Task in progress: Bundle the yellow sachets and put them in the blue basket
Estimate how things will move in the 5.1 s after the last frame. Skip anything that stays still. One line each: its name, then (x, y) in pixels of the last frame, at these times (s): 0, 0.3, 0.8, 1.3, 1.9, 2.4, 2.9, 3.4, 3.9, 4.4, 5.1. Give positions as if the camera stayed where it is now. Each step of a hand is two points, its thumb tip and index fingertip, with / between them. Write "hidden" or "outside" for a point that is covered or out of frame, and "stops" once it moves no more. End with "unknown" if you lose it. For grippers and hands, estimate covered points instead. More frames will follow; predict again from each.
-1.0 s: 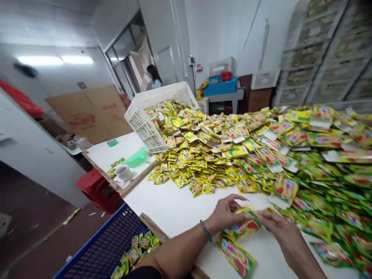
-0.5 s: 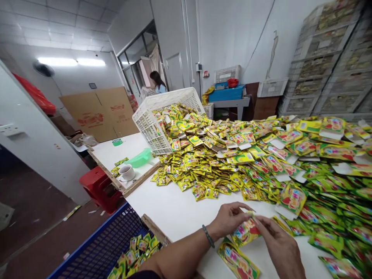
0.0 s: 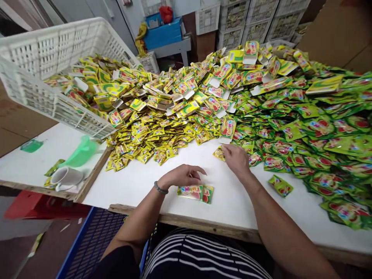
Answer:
yellow-green watermelon carton: (228, 128) (228, 128) (228, 128) (228, 128) (228, 128) (230, 137) (219, 137) (199, 150) (205, 161) (203, 162) (204, 157)
small yellow sachets: (220, 153) (216, 157) (241, 144) (250, 144) (232, 155) (267, 134) (261, 138) (251, 142) (227, 151) (216, 150) hidden
left hand: (203, 181)/(205, 175) (202, 146)/(200, 143) (218, 140)/(212, 141) (226, 143)/(216, 140) (221, 151)/(219, 153) (226, 132)/(228, 127) (217, 139)/(223, 139) (202, 151)/(196, 145) (208, 161)/(205, 153) (211, 162)/(209, 154) (206, 151)/(199, 143)
right hand: (220, 149)/(217, 150) (214, 158)/(213, 157) (231, 148)/(230, 144) (236, 146)/(236, 140) (219, 159)/(217, 145) (242, 137)/(246, 137) (242, 137)/(245, 135) (229, 141)/(231, 141) (215, 152)/(217, 151) (211, 151)/(214, 156) (212, 148)/(212, 146)

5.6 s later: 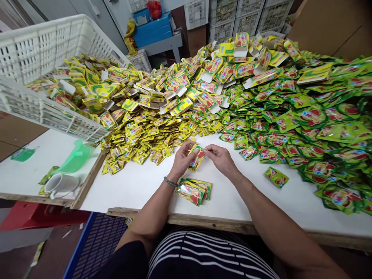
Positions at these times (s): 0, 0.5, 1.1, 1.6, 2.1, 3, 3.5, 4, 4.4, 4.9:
yellow-green watermelon carton: (204, 189) (204, 189) (204, 189) (204, 189) (172, 196) (140, 192) stops
yellow-green watermelon carton: (191, 192) (191, 192) (191, 192) (191, 192) (161, 206) (133, 204) stops
yellow-green watermelon carton: (196, 157) (196, 160) (194, 162) (196, 171) (167, 199) (133, 197) stops
small green sachet: hidden hidden hidden hidden (209, 156) (215, 147) (212, 145) (221, 140) (220, 142) (216, 144)
small yellow sachet: hidden hidden hidden (189, 144) (189, 144) (198, 148) (205, 149) hidden hidden hidden
yellow-green watermelon carton: hidden hidden hidden hidden hidden hidden hidden hidden (202, 102) (201, 160)
left hand: (200, 150)/(196, 144) (200, 153)/(192, 146) (198, 152)/(193, 146) (205, 164)/(203, 154) (179, 208)/(182, 182) (201, 148)/(194, 144) (209, 146)/(199, 144) (205, 105)/(213, 90) (204, 110)/(207, 102) (211, 157)/(205, 152)
right hand: (203, 149)/(203, 150) (201, 151)/(201, 152) (203, 154)/(199, 154) (213, 144)/(211, 143) (210, 155)/(208, 155) (212, 147)/(215, 142) (210, 145)/(214, 138) (219, 137)/(219, 137) (215, 139)/(216, 139) (212, 143)/(215, 141)

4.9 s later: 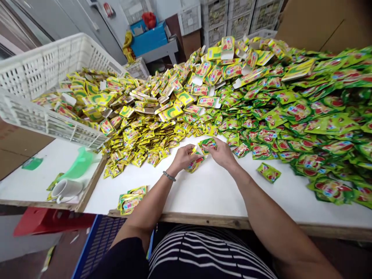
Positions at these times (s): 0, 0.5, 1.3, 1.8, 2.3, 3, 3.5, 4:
small green sachet: (208, 145) (205, 149) (199, 156) (196, 157) hidden hidden hidden hidden
yellow-green watermelon carton: (195, 160) (193, 170) (192, 172) (191, 170) (186, 165) (187, 166) (190, 165) (187, 167)
left hand: (203, 157)/(198, 153) (200, 175)/(200, 158) (201, 171)/(198, 167) (198, 167)/(195, 164) (190, 157)/(182, 150) (191, 158)/(185, 152) (192, 158)/(189, 151) (189, 158)/(189, 152)

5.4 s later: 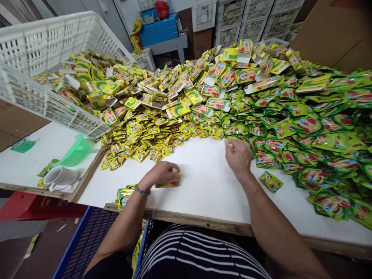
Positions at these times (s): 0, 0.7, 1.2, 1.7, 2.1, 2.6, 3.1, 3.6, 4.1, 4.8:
yellow-green watermelon carton: (169, 181) (160, 183) (154, 185) stops
yellow and green sachet bunch: hidden (227, 151) (209, 155) (206, 153) (204, 156) (209, 153) (210, 152) (214, 148) (219, 147) (221, 141)
yellow-green watermelon carton: hidden hidden hidden hidden hidden hidden (184, 113) (196, 113) (195, 146) (202, 154)
left hand: (179, 176)/(180, 174) (218, 133)/(215, 131) (209, 156)/(203, 146) (203, 152)/(198, 144) (205, 152)/(199, 145) (188, 117)/(179, 105) (188, 120)/(185, 109) (199, 116)/(192, 106) (193, 142)/(184, 138) (204, 155)/(201, 149)
right hand: (225, 144)/(221, 144) (227, 150)/(224, 147) (211, 150)/(216, 150) (211, 148)/(214, 144) (207, 151)/(210, 146) (207, 150)/(209, 150) (208, 148)/(210, 147) (212, 144)/(215, 142) (215, 144)/(218, 139) (220, 140)/(222, 139)

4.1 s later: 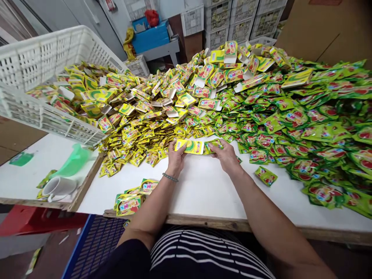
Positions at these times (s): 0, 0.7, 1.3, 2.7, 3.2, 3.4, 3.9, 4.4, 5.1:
yellow-green watermelon carton: (189, 146) (197, 154) (197, 158) (195, 159) (197, 160) (194, 160) (190, 160) (152, 187) (152, 187)
small green watermelon sachet: (238, 160) (238, 160) (238, 160) (238, 160) (238, 160) (238, 160) (238, 160) (225, 164) (216, 152)
left hand: (188, 143)/(179, 140) (199, 155)/(196, 150) (201, 155)/(199, 153) (198, 150)/(193, 145) (200, 153)/(194, 146) (196, 150)/(192, 145) (193, 147)/(189, 144) (171, 170)/(171, 166) (205, 125)/(205, 123)
right hand: (208, 143)/(212, 138) (212, 139)/(215, 138) (213, 146)/(215, 141) (200, 150)/(199, 146) (201, 149)/(200, 149) (200, 152)/(196, 149) (194, 156)/(191, 148) (219, 163)/(220, 156) (215, 152)/(213, 147)

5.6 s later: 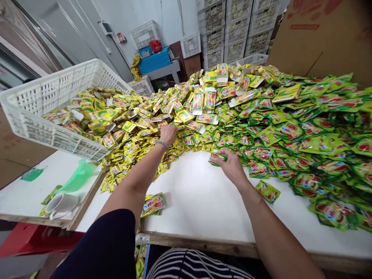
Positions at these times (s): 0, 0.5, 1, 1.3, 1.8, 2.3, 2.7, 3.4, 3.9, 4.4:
small green watermelon sachet: (217, 159) (215, 159) (208, 167) (206, 166) (198, 164) hidden hidden hidden hidden hidden
yellow-green watermelon carton: (171, 129) (191, 160) (193, 166) (197, 177) (194, 176) (191, 172) (191, 178) stops
small yellow sachet: hidden hidden hidden hidden hidden (211, 150) (205, 166) (201, 167) (199, 166) hidden
left hand: (174, 131)/(175, 133) (195, 163)/(183, 151) (194, 168)/(183, 152) (204, 176)/(199, 172) (199, 171)/(196, 168) (193, 166)/(191, 165) (199, 174)/(196, 169) (201, 177)/(200, 171) (199, 176)/(199, 170) (200, 174)/(198, 167)
right hand: (212, 155)/(216, 156) (212, 156)/(215, 152) (204, 166)/(208, 163) (204, 167)/(207, 165) (201, 163)/(199, 162) (211, 150)/(209, 147) (206, 163)/(206, 163) (201, 166)/(204, 166) (199, 168)/(206, 168) (199, 166)/(196, 170)

